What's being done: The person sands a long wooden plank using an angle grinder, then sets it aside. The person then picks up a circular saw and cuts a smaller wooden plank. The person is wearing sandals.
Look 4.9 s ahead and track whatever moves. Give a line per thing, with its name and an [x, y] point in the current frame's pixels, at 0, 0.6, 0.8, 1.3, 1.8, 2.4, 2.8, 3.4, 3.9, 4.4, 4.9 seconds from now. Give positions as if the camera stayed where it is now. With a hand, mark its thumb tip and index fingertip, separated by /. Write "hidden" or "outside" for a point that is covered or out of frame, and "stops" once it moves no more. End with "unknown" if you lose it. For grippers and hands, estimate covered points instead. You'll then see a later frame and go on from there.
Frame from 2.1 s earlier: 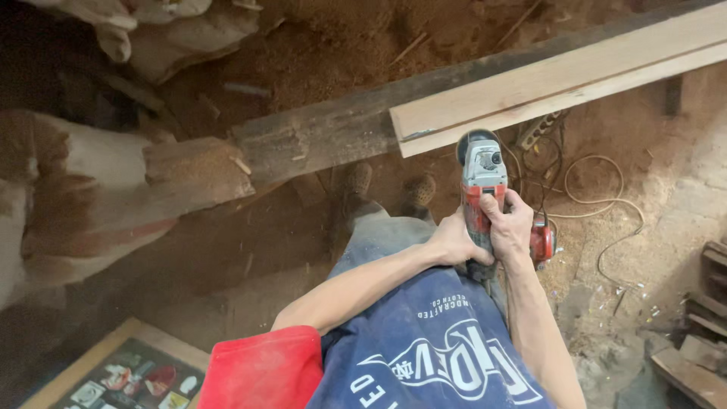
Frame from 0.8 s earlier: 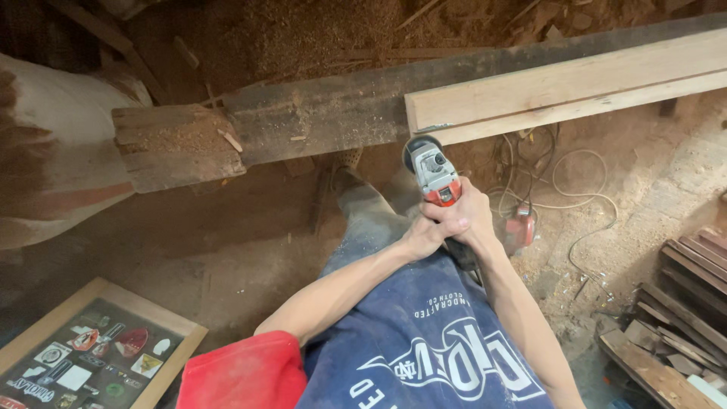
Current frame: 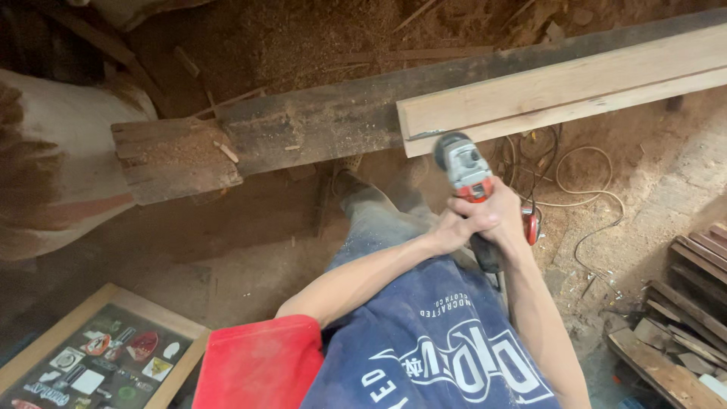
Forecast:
red and grey angle grinder: [475, 191] [465, 190] [520, 181] [644, 153] [519, 178] [519, 143] [471, 139] [450, 150] [536, 143] [565, 129] [468, 133]
left hand: [491, 220]/[492, 193] [484, 218]/[484, 192] [539, 207]/[538, 182] [676, 171]/[663, 155] [542, 214]/[537, 202] [417, 180]/[394, 140] [417, 183]/[397, 139] [409, 183]/[401, 142] [421, 114]/[389, 92] [401, 114]/[390, 96] [373, 105]/[391, 93]
right hand: [451, 203]/[473, 184] [446, 205]/[470, 185] [496, 191]/[515, 177] [622, 157]/[631, 148] [503, 198]/[516, 178] [497, 148]/[506, 134] [453, 153]/[463, 140] [433, 165]/[442, 152] [518, 154]/[529, 143] [545, 135]/[553, 131] [448, 150]/[459, 130]

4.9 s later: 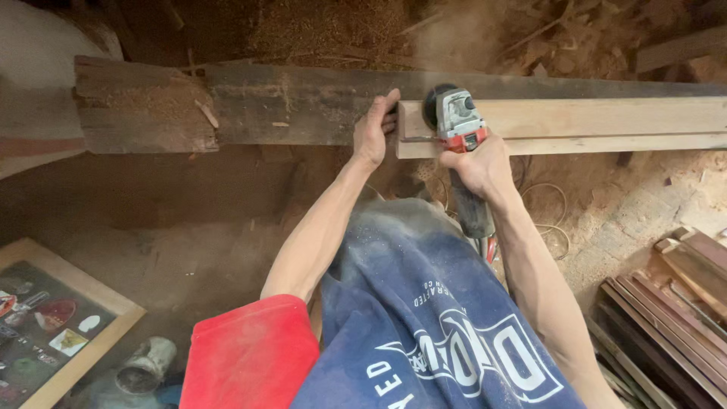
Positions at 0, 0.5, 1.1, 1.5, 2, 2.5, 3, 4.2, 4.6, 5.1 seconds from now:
red and grey angle grinder: [465, 145] [505, 150] [607, 154] [559, 161] [448, 158] [521, 163] [642, 154] [544, 147] [609, 147] outside
left hand: [376, 98]/[394, 91] [425, 105]/[402, 98] [422, 101]/[400, 98] [412, 103]/[401, 101] [335, 126]/[343, 120] [440, 119]/[435, 100] [486, 113]/[475, 96] [481, 107]/[472, 77] [535, 114]/[530, 87] [591, 108]/[584, 89]
right hand: [443, 158]/[456, 141] [488, 159]/[498, 156] [586, 155]/[587, 142] [540, 166]/[547, 153] [429, 172]/[445, 151] [499, 174]/[511, 159] [626, 165]/[634, 151] [529, 164]/[550, 142] [598, 163]/[612, 147] outside

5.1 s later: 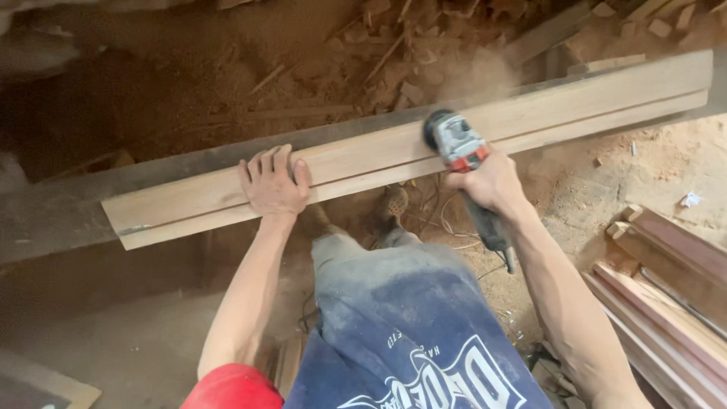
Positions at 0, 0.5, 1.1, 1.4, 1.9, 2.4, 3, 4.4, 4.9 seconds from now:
red and grey angle grinder: [468, 162] [491, 162] [349, 194] [322, 193] [474, 159] [641, 121] [608, 133] [662, 124] [723, 111]
left hand: [301, 162]/[287, 147] [302, 162]/[289, 148] [264, 171]/[251, 147] [250, 162]/[248, 141] [395, 143]/[380, 123] [407, 134]/[393, 119] [411, 134]/[393, 116] [513, 122]/[498, 91] [515, 121]/[503, 92]
right hand: [452, 181]/[465, 159] [471, 175]/[479, 160] [334, 213]/[355, 184] [309, 217]/[339, 188] [458, 177]/[479, 155] [622, 134]/[628, 124] [590, 143]/[596, 135] [642, 134]/[646, 128] [703, 118]/[705, 116]

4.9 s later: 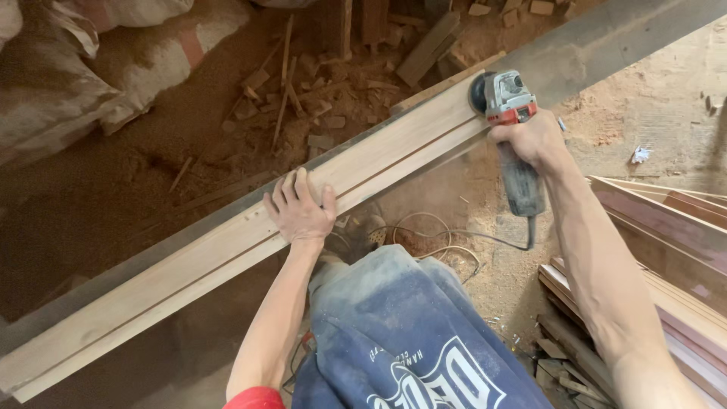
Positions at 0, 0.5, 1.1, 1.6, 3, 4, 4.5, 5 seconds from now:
red and grey angle grinder: [512, 125] [416, 160] [505, 119] [443, 154] [382, 199] [495, 142] [360, 201] [178, 297]
left hand: [329, 188]/[302, 169] [328, 188]/[302, 169] [328, 186]/[301, 169] [337, 186]/[310, 167] [196, 248]/[179, 245] [197, 249]/[188, 243] [201, 246]/[189, 241] [91, 326]/[59, 327]
right hand: [496, 137]/[503, 132] [407, 181]/[427, 154] [483, 129]/[493, 122] [426, 166]/[427, 153] [361, 214]/[371, 195] [476, 147]/[478, 134] [346, 218]/[359, 202] [166, 321]/[186, 285]

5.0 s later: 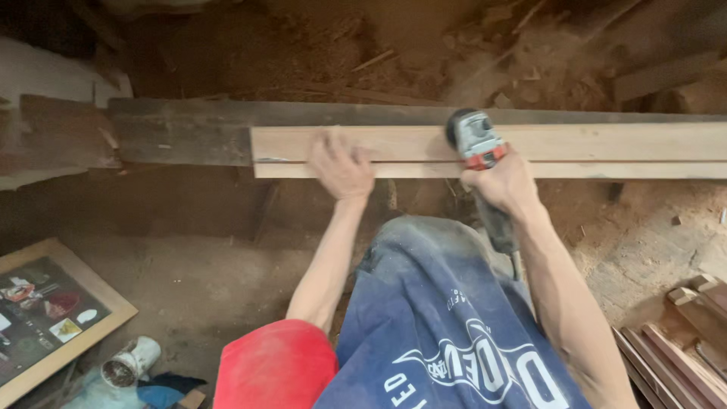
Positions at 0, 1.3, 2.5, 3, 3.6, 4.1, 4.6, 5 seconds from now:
red and grey angle grinder: [485, 161] [356, 162] outside outside [615, 189] outside outside outside
long light wooden plank: [517, 151] [517, 151] [510, 152] [505, 119] [474, 133] [477, 141] [495, 146] [493, 144]
left hand: [357, 143]/[333, 127] [241, 146]/[244, 131] [556, 181]/[606, 145] [535, 154]/[541, 116] [508, 164]/[519, 119] [571, 142]/[581, 124] [583, 152]/[591, 127] [577, 155]/[584, 129]
right hand: [466, 177]/[487, 155] [344, 181]/[368, 159] outside [722, 235]/outside [597, 204]/[611, 183] [718, 206]/outside outside outside

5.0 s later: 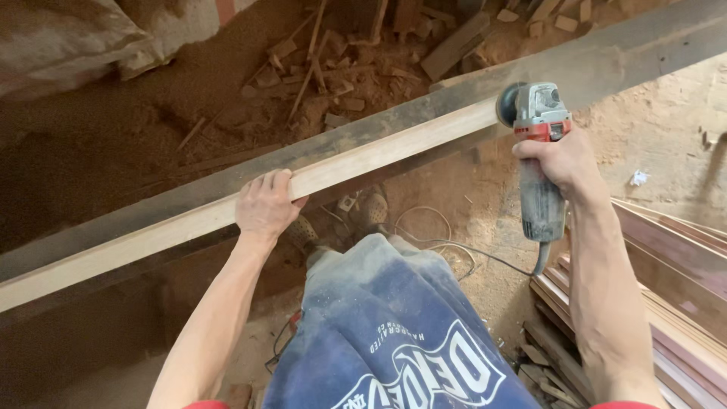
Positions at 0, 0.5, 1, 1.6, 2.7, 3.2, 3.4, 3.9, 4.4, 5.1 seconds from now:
red and grey angle grinder: [541, 145] [398, 186] [524, 144] [511, 144] [456, 162] [515, 149] [451, 170] [279, 239] [203, 254] [379, 203]
long light wooden plank: [264, 201] [263, 204] [264, 200] [249, 203] [257, 202] [262, 202] [252, 206] [190, 232] [184, 233] [204, 223]
left hand: [303, 197]/[286, 177] [302, 197]/[286, 177] [305, 193]/[285, 176] [302, 195]/[286, 179] [302, 194]/[286, 178] [303, 190]/[286, 177] [306, 196]/[289, 177] [196, 238]/[178, 224] [175, 247]/[154, 234] [170, 245]/[147, 231]
right hand: [519, 152]/[527, 142] [390, 207]/[414, 167] [503, 157]/[506, 139] [493, 154]/[498, 140] [437, 180]/[447, 158] [495, 159]/[501, 142] [432, 183]/[437, 163] [258, 260]/[284, 225] [184, 281]/[218, 239] [362, 220]/[372, 197]

